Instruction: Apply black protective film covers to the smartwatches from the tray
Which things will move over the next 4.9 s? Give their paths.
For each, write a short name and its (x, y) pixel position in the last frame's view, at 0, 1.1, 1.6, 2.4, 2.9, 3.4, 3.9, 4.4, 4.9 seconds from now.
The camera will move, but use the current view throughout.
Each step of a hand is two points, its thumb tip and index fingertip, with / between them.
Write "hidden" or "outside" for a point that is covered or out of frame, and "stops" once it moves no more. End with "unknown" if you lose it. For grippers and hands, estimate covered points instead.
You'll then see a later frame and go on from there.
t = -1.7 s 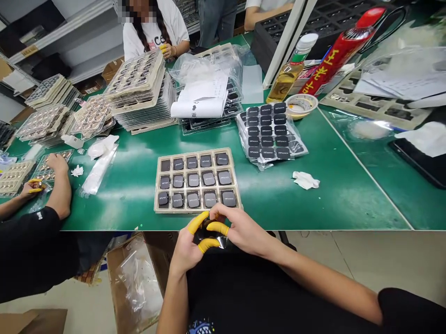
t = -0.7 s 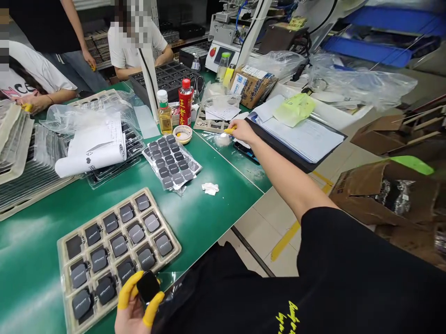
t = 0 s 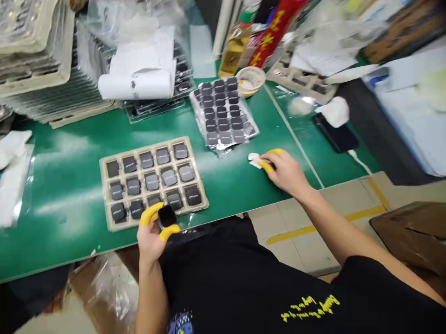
black square smartwatch: (167, 216) (171, 231) (170, 225) (172, 224) (171, 230) (147, 233) (133, 247) (142, 242) (138, 242)
small white wiping cloth: (255, 161) (162, 229) (166, 239) (171, 238) (167, 248) (147, 217) (136, 240) (147, 219) (129, 229)
clear plastic sheet: (183, 227) hidden (190, 243) (186, 250) (184, 257) (175, 257) (158, 269) (169, 267) (165, 266)
left hand: (178, 224)/(160, 206) (189, 245)/(179, 213) (184, 246)/(172, 212) (184, 244)/(176, 212) (182, 256)/(174, 216) (160, 256)/(149, 224) (150, 270)/(129, 232) (156, 256)/(138, 228) (151, 260)/(134, 230)
right hand: (264, 165)/(259, 161) (175, 226)/(170, 230) (175, 232)/(164, 243) (184, 227)/(172, 240) (180, 234)/(171, 248) (155, 218)/(160, 220) (146, 241)/(142, 245) (150, 218)/(155, 218) (134, 228)/(140, 227)

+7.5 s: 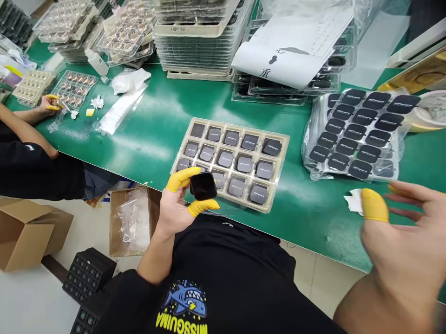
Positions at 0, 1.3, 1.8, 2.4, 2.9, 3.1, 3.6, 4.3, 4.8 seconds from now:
black square smartwatch: (203, 186) (212, 201) (200, 202) (200, 211) (202, 210) (202, 210) (206, 206) (203, 211) (207, 210)
black protective film cover: hidden (228, 187) (212, 182) (205, 190) (209, 191) (211, 190) (211, 196) (212, 194) (220, 188)
clear plastic sheet: (217, 219) hidden hidden (221, 232) (223, 232) (223, 232) (222, 230) (221, 228) (232, 225)
left hand: (216, 209)/(197, 171) (231, 237)/(212, 184) (211, 223)/(198, 188) (210, 235)/(196, 197) (213, 235)/(201, 198) (210, 236)/(200, 197) (212, 229)/(203, 192) (209, 235)/(201, 198) (216, 234)/(207, 199)
right hand: (338, 189)/(373, 179) (231, 201)/(229, 186) (235, 187)/(232, 184) (214, 204)/(206, 191) (218, 201)/(211, 203) (218, 200)/(216, 212) (210, 211)/(216, 201) (220, 201)/(217, 194) (224, 179)/(227, 186)

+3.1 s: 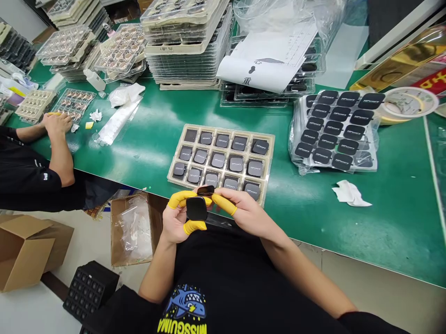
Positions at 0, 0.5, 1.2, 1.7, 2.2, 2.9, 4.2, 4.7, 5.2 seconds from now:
black square smartwatch: (197, 209) (201, 206) (199, 210) (203, 210) (194, 205) (205, 205) stops
black protective film cover: (205, 190) (206, 196) (207, 194) (213, 187) (212, 197) (201, 203) stops
clear plastic sheet: (217, 227) (217, 227) (217, 226) (227, 222) (222, 234) (208, 229) stops
left hand: (205, 232)/(195, 196) (208, 226)/(198, 193) (205, 233)/(196, 198) (211, 232)/(202, 199) (200, 223)/(191, 195) (213, 226)/(204, 190) (210, 228)/(202, 190) stops
right hand: (211, 199)/(211, 211) (206, 210)/(211, 201) (214, 200)/(211, 193) (216, 179)/(219, 185) (222, 200)/(214, 205) (207, 196)/(213, 201) (206, 198)/(211, 204) stops

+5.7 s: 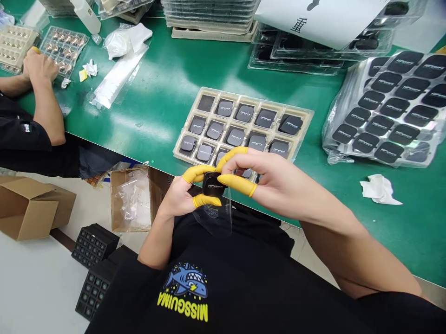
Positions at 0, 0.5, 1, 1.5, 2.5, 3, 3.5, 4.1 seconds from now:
black square smartwatch: (213, 185) (213, 185) (212, 185) (212, 185) (213, 184) (220, 146) (202, 103) (203, 104)
black protective film cover: (214, 183) (214, 184) (213, 184) (212, 184) (213, 183) (220, 146) (202, 103) (203, 104)
clear plastic sheet: (214, 213) (214, 214) (214, 214) (214, 214) (214, 218) (195, 209) (176, 205) (171, 173)
left hand: (217, 210)/(214, 169) (217, 211)/(213, 169) (217, 211)/(212, 169) (217, 209)/(212, 169) (216, 206)/(210, 172) (183, 186)/(173, 169) (157, 186)/(150, 174) (165, 150)/(167, 147)
right hand: (220, 179)/(226, 186) (219, 179)/(226, 186) (218, 179)/(226, 186) (218, 179)/(224, 184) (206, 189)/(211, 175) (214, 133)/(217, 135) (201, 95)/(202, 85) (269, 162)/(279, 150)

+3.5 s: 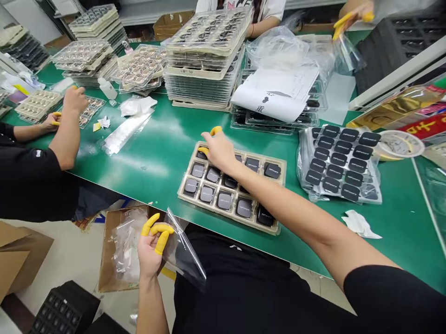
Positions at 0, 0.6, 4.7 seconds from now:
black square smartwatch: (202, 152) (158, 108) (158, 108)
black protective film cover: (202, 152) (158, 108) (158, 108)
clear plastic sheet: (185, 250) (178, 215) hidden
clear plastic tray of covered watches: (231, 184) (232, 183) (161, 129)
left hand: (166, 230)/(157, 216) (172, 192)/(172, 188) (170, 192)/(173, 184)
right hand: (201, 147)/(201, 140) (265, 203)/(270, 191) (293, 129)/(295, 124)

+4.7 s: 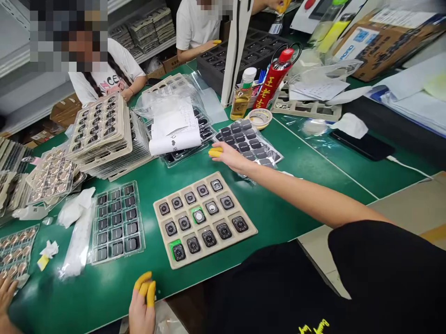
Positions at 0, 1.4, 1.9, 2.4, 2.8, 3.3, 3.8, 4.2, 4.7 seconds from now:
black square smartwatch: (240, 224) (240, 224) (240, 224) (242, 224) (244, 232) (227, 217) (229, 223) (237, 218) (226, 223)
left hand: (165, 282)/(163, 269) (186, 273)/(187, 276) (203, 255)/(198, 245) (235, 230)/(237, 230) (248, 238)/(234, 229) (231, 224)/(227, 220) (237, 230)/(232, 234) (239, 227)/(236, 220) (238, 230)/(218, 214)
right hand: (209, 153)/(208, 147) (205, 176)/(202, 175) (226, 181)/(219, 176) (261, 217)/(254, 214) (254, 227)/(242, 221) (228, 219)/(215, 215) (226, 226)/(221, 222) (250, 200)/(250, 203) (324, 108)/(326, 112)

